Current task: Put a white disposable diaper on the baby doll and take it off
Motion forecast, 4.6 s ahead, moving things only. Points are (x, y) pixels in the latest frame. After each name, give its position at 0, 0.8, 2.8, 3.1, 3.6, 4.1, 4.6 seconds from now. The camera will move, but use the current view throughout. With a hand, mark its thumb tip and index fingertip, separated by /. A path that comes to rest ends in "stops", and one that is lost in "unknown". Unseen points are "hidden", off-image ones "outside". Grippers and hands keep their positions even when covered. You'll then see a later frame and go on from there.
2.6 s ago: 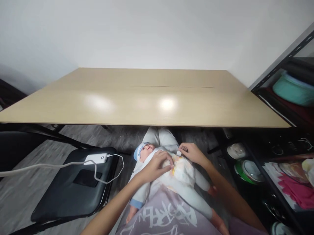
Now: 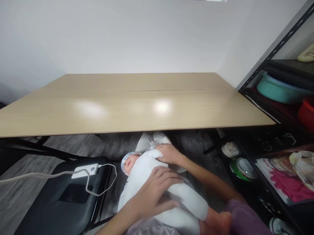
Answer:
baby doll in white outfit: (151, 176) (166, 143) (156, 84) stops
white disposable diaper: (160, 140) (160, 140) (160, 140) (162, 143) (168, 153) (167, 142) (164, 141)
left hand: (175, 205)/(177, 187) (146, 143)/(142, 134) (146, 91)/(145, 87) (161, 149)/(161, 153) (169, 148)/(163, 154) (165, 144)/(162, 140) (160, 136)/(156, 138)
right hand: (157, 157)/(156, 153) (183, 127)/(183, 122) (170, 104)/(170, 93) (173, 147)/(171, 148) (167, 144)/(167, 147) (167, 142)/(168, 140) (170, 129)/(172, 126)

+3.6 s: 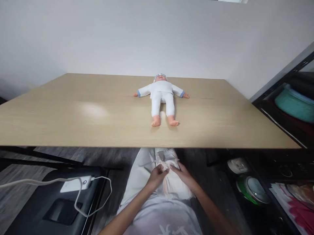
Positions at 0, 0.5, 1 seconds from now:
white disposable diaper: (171, 175) (173, 169) (168, 164)
left hand: (173, 169)/(166, 174) (171, 178)/(167, 168) (164, 160)/(159, 158)
right hand: (171, 166)/(170, 165) (174, 175)/(174, 167) (176, 152)/(179, 148)

